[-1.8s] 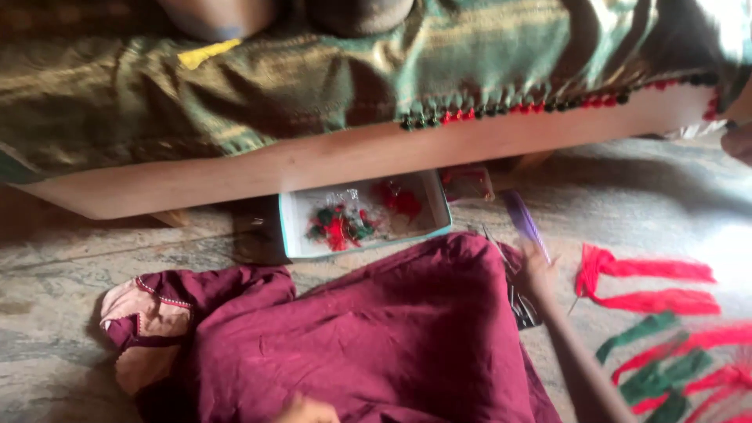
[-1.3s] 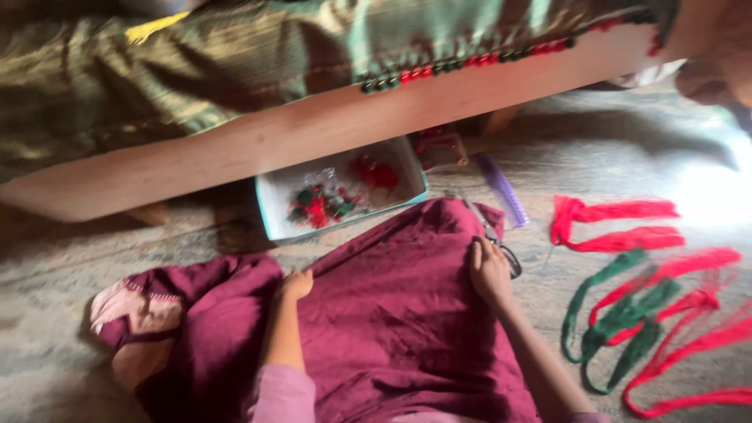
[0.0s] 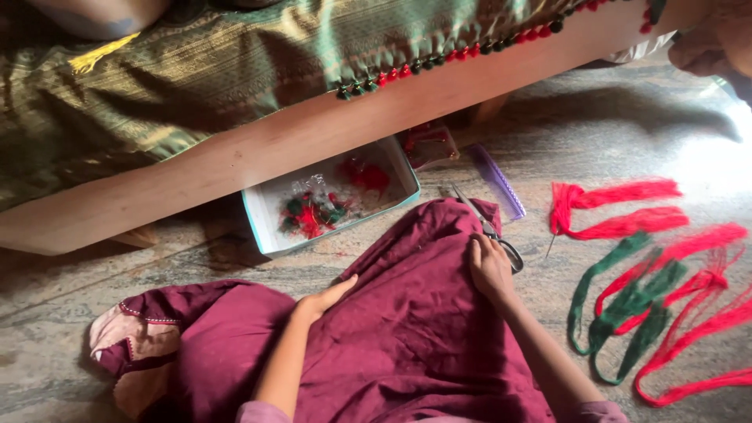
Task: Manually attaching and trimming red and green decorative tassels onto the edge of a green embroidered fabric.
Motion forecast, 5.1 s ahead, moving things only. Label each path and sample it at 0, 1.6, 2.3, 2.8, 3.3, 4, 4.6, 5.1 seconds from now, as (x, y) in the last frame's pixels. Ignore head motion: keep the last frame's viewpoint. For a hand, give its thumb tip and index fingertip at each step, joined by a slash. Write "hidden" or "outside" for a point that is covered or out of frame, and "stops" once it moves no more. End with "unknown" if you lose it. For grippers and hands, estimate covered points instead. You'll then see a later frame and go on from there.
purple comb: (498, 182) (498, 182) (498, 182) (498, 182) (498, 182) (498, 182) (495, 185) (530, 208)
red thread bundle with needle: (560, 211) (560, 211) (560, 211) (536, 228) (505, 235) (411, 308) (436, 192) (492, 210)
left hand: (354, 279)/(348, 288) (324, 277)/(319, 270) (329, 311)/(329, 307) unknown
right hand: (474, 242)/(473, 234) (552, 267)/(551, 261) (547, 251)/(554, 254) (548, 261)/(546, 256) (529, 231)/(523, 226) (433, 297)/(426, 296) (499, 211)/(512, 199) (533, 243)/(534, 248)

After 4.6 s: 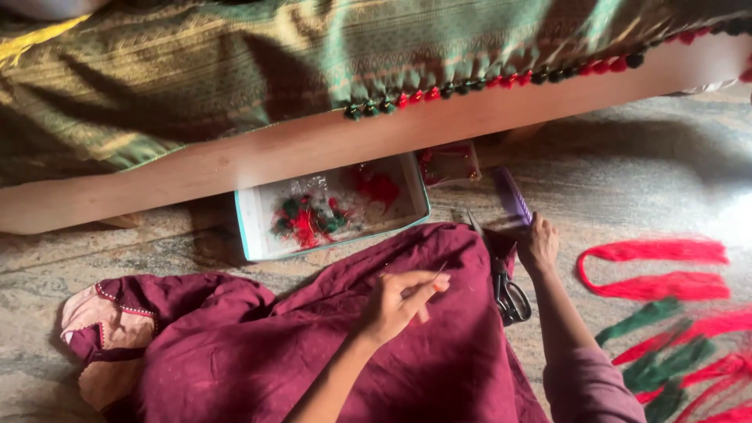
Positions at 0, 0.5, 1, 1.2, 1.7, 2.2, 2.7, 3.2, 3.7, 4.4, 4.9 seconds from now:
purple comb: (513, 197) (549, 234) (504, 264) (449, 318) (506, 297) (433, 386) stops
red thread bundle with needle: (425, 294) (473, 286) (462, 321) (460, 318) (446, 327) (423, 297) (392, 204) (383, 186) (377, 165) (377, 166) (365, 175)
left hand: (436, 284)/(445, 276) (471, 320)/(480, 318) (432, 340)/(443, 340) (428, 340)/(438, 339) (416, 336)/(426, 336) (404, 258)/(414, 257) (367, 151)/(369, 142) (329, 106)/(332, 105) (354, 114)/(357, 122) (354, 110)/(361, 118) (343, 112)/(352, 118)
right hand: (513, 227)/(529, 215) (543, 274)/(544, 278) (516, 307)/(518, 306) (507, 340)/(505, 332) (537, 346)/(536, 331) (447, 311)/(445, 303) (421, 167)/(416, 168) (383, 159)/(378, 154) (377, 132)/(372, 129) (375, 129)/(370, 123) (373, 126)/(369, 127)

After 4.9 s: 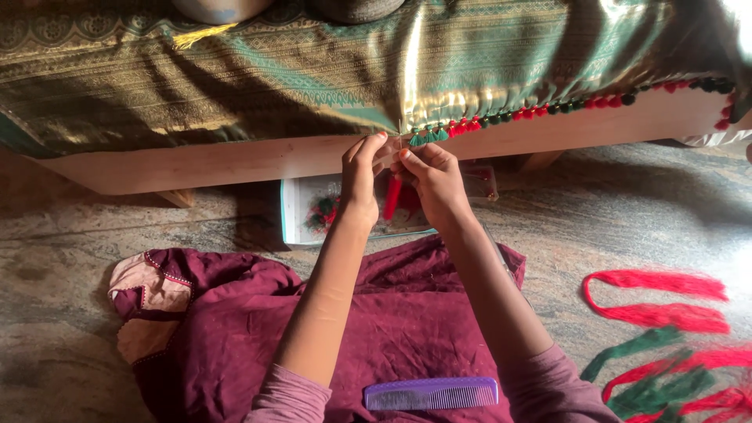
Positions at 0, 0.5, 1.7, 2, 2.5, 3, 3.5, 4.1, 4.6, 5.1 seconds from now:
red thread bundle with needle: (392, 194) (386, 183) (395, 166) (400, 162) (404, 185) (404, 194) (404, 175) (411, 99) (416, 101) (418, 200)
left hand: (382, 137)/(389, 143) (390, 136)/(392, 145) (379, 121)/(390, 139) (397, 152)/(386, 134) (406, 147)/(413, 134) (400, 143)/(410, 135) (390, 150)/(410, 139) (391, 154)/(408, 141) (399, 153)/(407, 146) (399, 152)/(389, 157)
right hand: (406, 151)/(402, 152) (410, 151)/(432, 115) (411, 130)/(400, 132) (424, 141)/(424, 135) (410, 120)/(406, 114) (410, 111)/(407, 107) (425, 82)/(424, 77) outside outside (447, 236)/(442, 235)

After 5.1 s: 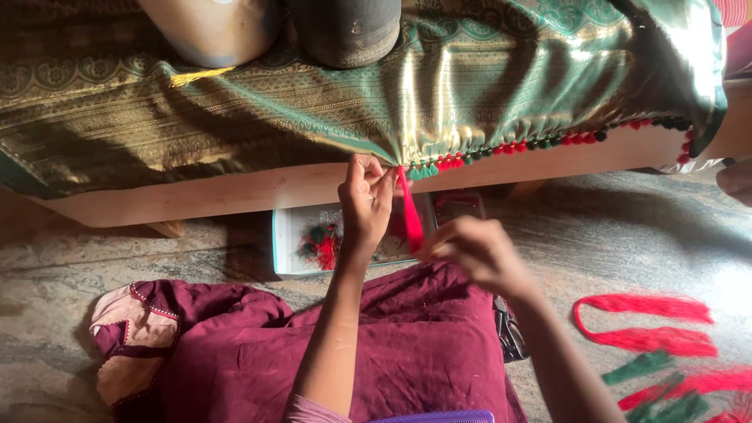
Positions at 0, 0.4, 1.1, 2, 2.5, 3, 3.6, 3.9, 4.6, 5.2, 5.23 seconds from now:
purple comb: (435, 417) (435, 417) (435, 417) (395, 384) (472, 174) (476, 176) (494, 214) (487, 228) (437, 386) stops
red thread bundle with needle: (410, 211) (396, 191) (392, 184) (398, 196) (394, 193) (399, 191) (399, 191) (405, 206) (405, 210) stops
green and gold embroidered fabric: (358, 108) (362, 107) (361, 107) (363, 109) (369, 111) (366, 111) (373, 118) (369, 115) (365, 104) stops
left hand: (391, 167)/(382, 172) (390, 175)/(377, 183) (384, 175)/(385, 168) (390, 160)/(399, 166) (389, 160)/(397, 164) (395, 160)/(400, 166) (404, 169)/(410, 179) (400, 169)/(409, 181) (406, 186)/(417, 187) (400, 178)/(406, 176) (400, 175)/(410, 178)
right hand: (438, 245)/(434, 243) (403, 196)/(392, 205) (395, 180)/(389, 185) (416, 369)/(402, 357) (453, 189)/(434, 175) (460, 188)/(445, 175) (464, 191)/(449, 188) (462, 213)/(447, 207) (425, 183)/(414, 176) (410, 187)/(402, 188) (410, 187)/(402, 187)

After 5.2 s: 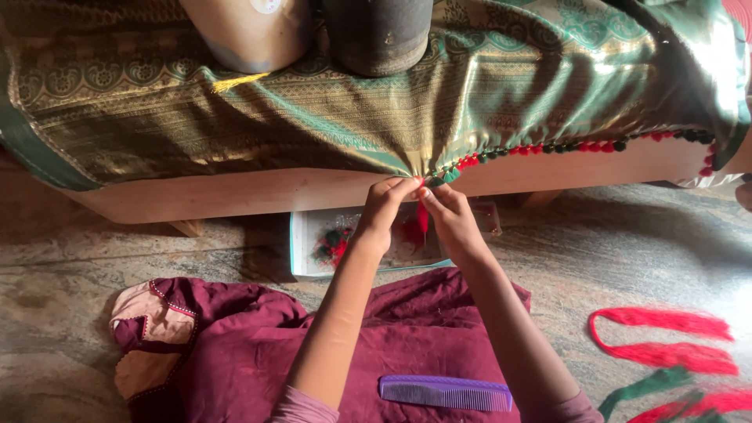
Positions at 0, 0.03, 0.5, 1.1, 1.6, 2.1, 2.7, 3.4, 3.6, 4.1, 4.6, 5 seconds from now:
red thread bundle with needle: (422, 214) (421, 216) (419, 207) (429, 171) (436, 172) (435, 176) (434, 177) (430, 173) (433, 171) (428, 173) stops
yellow thread bundle: (239, 82) (239, 82) (239, 82) (239, 82) (254, 71) (273, 83) (284, 84) (287, 83) (292, 81) (270, 87) stops
gold thread strand: hidden hidden hidden hidden hidden hidden hidden hidden (306, 122) (289, 167) (351, 226) (432, 302)
left hand: (414, 183)/(421, 181) (415, 181)/(424, 183) (422, 176)/(426, 180) (431, 177)/(426, 176) (436, 172)/(437, 178) (435, 177)/(436, 179) (434, 180)/(433, 183) (429, 174)/(428, 180) (432, 174)/(430, 180) (428, 177)/(426, 181) (425, 175)/(424, 180) (423, 174)/(420, 177)
right hand: (423, 192)/(415, 193) (423, 192)/(415, 192) (423, 193)/(415, 189) (304, 80)/(305, 70) (274, 86)/(269, 74) (297, 98)/(293, 92) (322, 153)/(326, 143) (285, 141)/(283, 144) (299, 142)/(295, 141) (320, 205)/(308, 190) (355, 305)/(347, 301) outside

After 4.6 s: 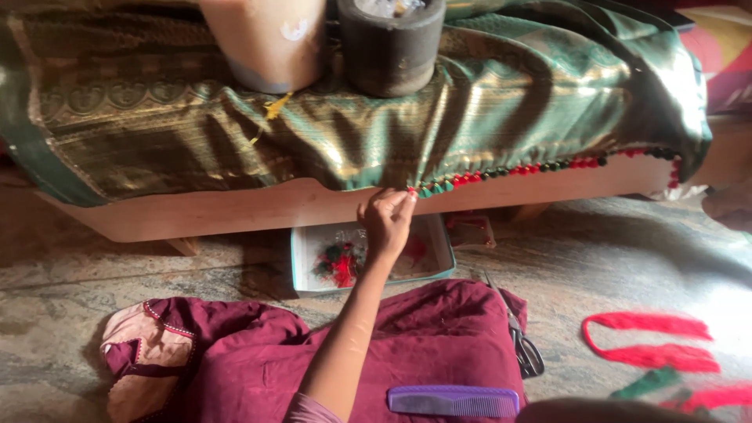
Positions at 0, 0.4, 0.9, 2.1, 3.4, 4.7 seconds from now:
red thread bundle with needle: (412, 192) (410, 191) (406, 213) (408, 229) (399, 222) (405, 207)
gold thread strand: (354, 244) (437, 311) outside (419, 202) (408, 196) (411, 203)
left hand: (412, 195)/(410, 200) (410, 194)/(407, 197) (409, 195)/(405, 197) (409, 202)/(418, 203) stops
right hand: (364, 318)/(356, 315) outside (622, 412)/(599, 407) (426, 200)/(421, 199) (410, 194)/(405, 188) (417, 204)/(412, 199)

